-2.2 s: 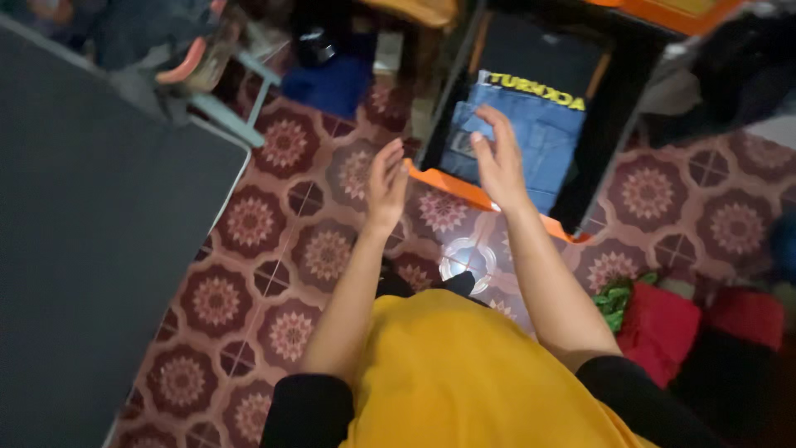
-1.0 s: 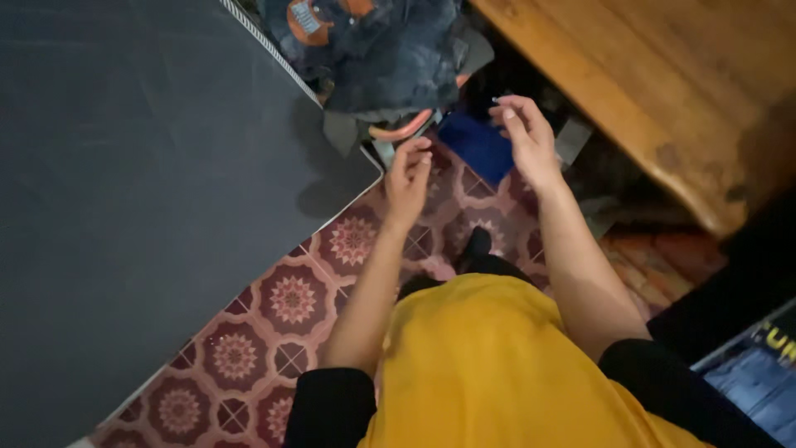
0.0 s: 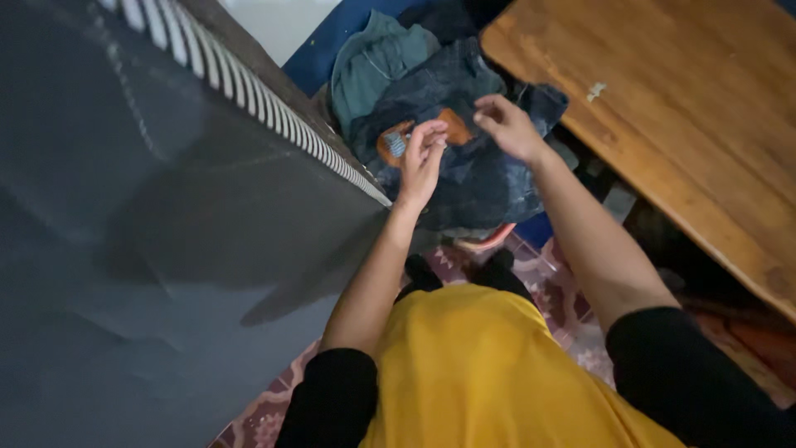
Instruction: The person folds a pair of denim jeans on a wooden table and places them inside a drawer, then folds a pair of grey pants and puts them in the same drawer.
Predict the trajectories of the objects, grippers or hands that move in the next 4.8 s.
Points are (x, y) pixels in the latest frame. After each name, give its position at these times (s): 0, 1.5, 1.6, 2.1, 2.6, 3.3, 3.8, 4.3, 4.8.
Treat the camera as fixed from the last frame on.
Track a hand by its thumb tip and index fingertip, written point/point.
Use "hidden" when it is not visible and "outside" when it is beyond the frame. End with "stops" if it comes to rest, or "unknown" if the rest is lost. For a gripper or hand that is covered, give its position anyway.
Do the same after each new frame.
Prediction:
dark denim jeans with plaid patch: (466, 149) (491, 160) (522, 187) (668, 369) outside outside outside outside outside
left hand: (442, 138)/(441, 124) (494, 179)/(496, 141) (518, 193)/(523, 160) (699, 368)/(745, 367) (750, 420)/(770, 403) (600, 419)/(613, 380) (555, 320)/(552, 300) (564, 339)/(569, 323) (618, 327)/(634, 300)
right hand: (478, 118)/(479, 105) (555, 186)/(561, 176) (583, 224)/(603, 200) (744, 385)/(775, 372) outside outside outside outside outside

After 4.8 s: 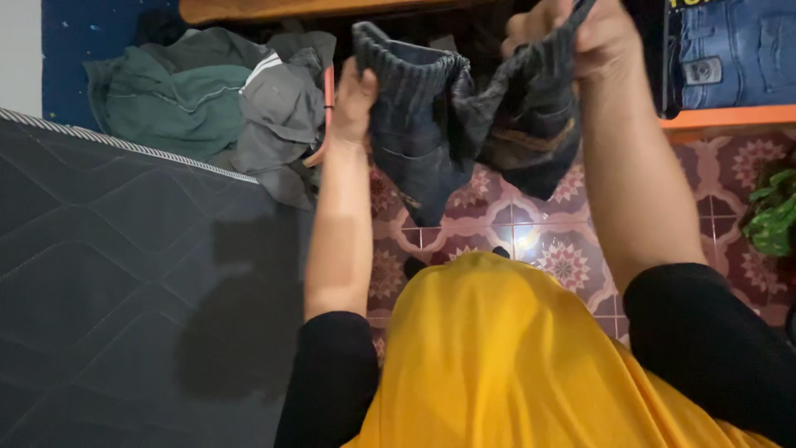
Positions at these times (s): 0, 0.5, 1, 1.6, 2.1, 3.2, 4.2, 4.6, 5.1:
dark denim jeans with plaid patch: (466, 118) (460, 179) (486, 171) (498, 162) (470, 134) (419, 140) (413, 104) (436, 44) outside
left hand: (372, 69)/(377, 50) (392, 81)/(431, 79) (478, 92)/(487, 67) (489, 110)/(489, 87) (446, 87)/(439, 83) (373, 108)/(366, 86) (351, 28)/outside outside outside
right hand: (588, 36)/(565, 37) (592, 53)/(572, 55) (512, 80)/(506, 63) (509, 97)/(463, 51) (512, 125)/(540, 26) (478, 121)/(464, 90) (441, 67)/(436, 37) outside outside

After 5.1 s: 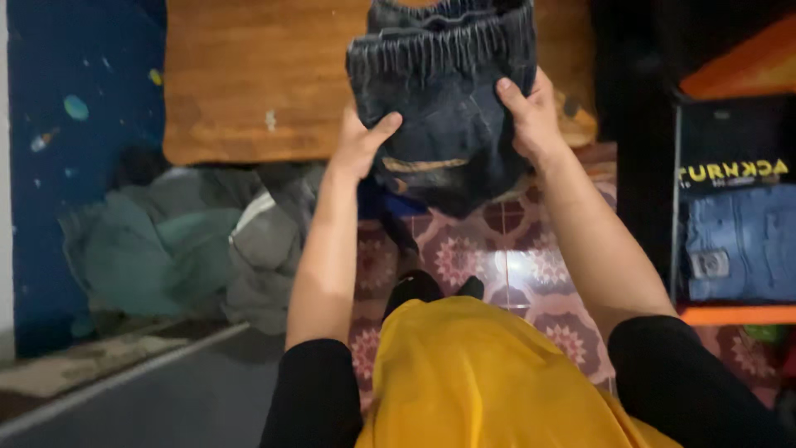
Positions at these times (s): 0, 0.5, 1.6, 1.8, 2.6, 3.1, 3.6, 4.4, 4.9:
dark denim jeans with plaid patch: (445, 118) (447, 68) (453, 46) (454, 47) (454, 63) (454, 63) (441, 90) stops
left hand: (400, 114)/(390, 84) outside outside outside outside (384, 101)/(375, 88) (382, 121)/(374, 122) (379, 147)/(373, 143) (398, 155)/(387, 142)
right hand: (499, 82)/(498, 66) outside outside outside outside (494, 47)/(515, 34) (471, 117)/(488, 118) (489, 138)/(500, 142) (479, 166)/(483, 168)

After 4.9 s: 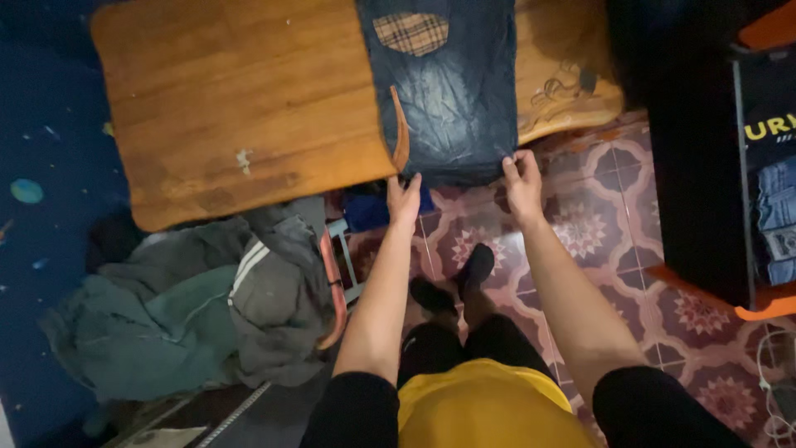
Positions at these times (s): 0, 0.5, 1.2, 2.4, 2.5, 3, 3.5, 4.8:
dark denim jeans with plaid patch: (445, 85) (449, 78) (470, 143) (498, 221) (503, 226) (517, 259) (535, 288) (499, 114)
left hand: (418, 173)/(402, 160) (436, 180)/(432, 174) (459, 225)/(457, 212) (486, 315)/(501, 306) (489, 325)/(495, 312) (492, 325)/(494, 325) (499, 346)/(473, 322) (450, 98)/(452, 92)
right hand: (507, 166)/(511, 167) (488, 170)/(495, 159) (555, 183)/(525, 178) (578, 315)/(559, 302) (578, 311)/(560, 302) (603, 310)/(579, 301) (624, 335)/(623, 335) (562, 77)/(563, 60)

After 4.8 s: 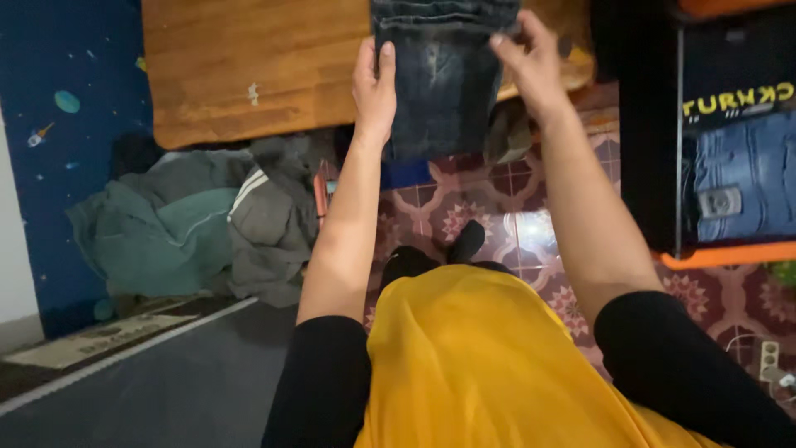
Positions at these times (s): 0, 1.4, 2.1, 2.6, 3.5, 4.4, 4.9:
dark denim jeans with plaid patch: (442, 75) outside outside outside (429, 7) (434, 15) (426, 1)
left hand: (388, 48)/(394, 44) outside outside outside (377, 76)/(374, 75) (389, 78)/(388, 78) (384, 71)/(370, 45)
right hand: (495, 44)/(497, 28) outside outside outside (493, 46)/(498, 62) (485, 67)/(492, 66) (472, 61)/(483, 35)

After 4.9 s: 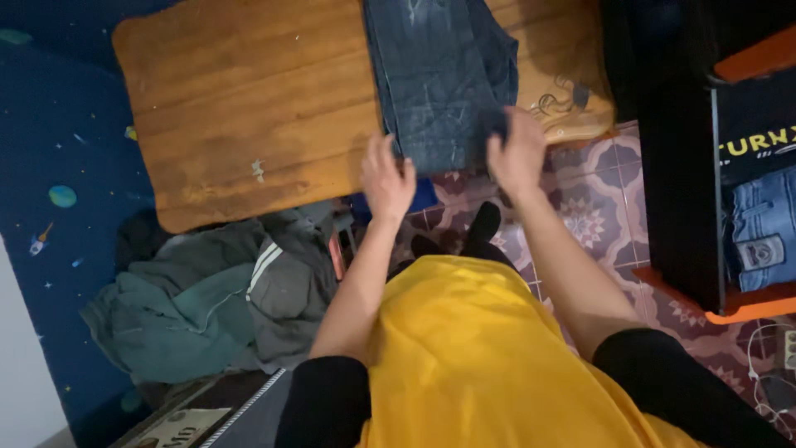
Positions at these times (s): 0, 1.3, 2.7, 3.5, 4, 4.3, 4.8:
dark denim jeans with plaid patch: (442, 81) (446, 96) (450, 73) (439, 64) (439, 65) (426, 50) (426, 50)
left hand: (406, 158)/(388, 135) (411, 189)/(418, 171) (426, 127)/(416, 116) (404, 89)/(399, 88) (387, 82)/(365, 83) (408, 93)/(397, 65) (397, 88)/(388, 56)
right hand: (496, 137)/(506, 111) (505, 183)/(485, 151) (512, 79)/(507, 72) (482, 45)/(482, 44) (502, 20)/(499, 29) (458, 84)/(459, 54) (487, 58)/(492, 23)

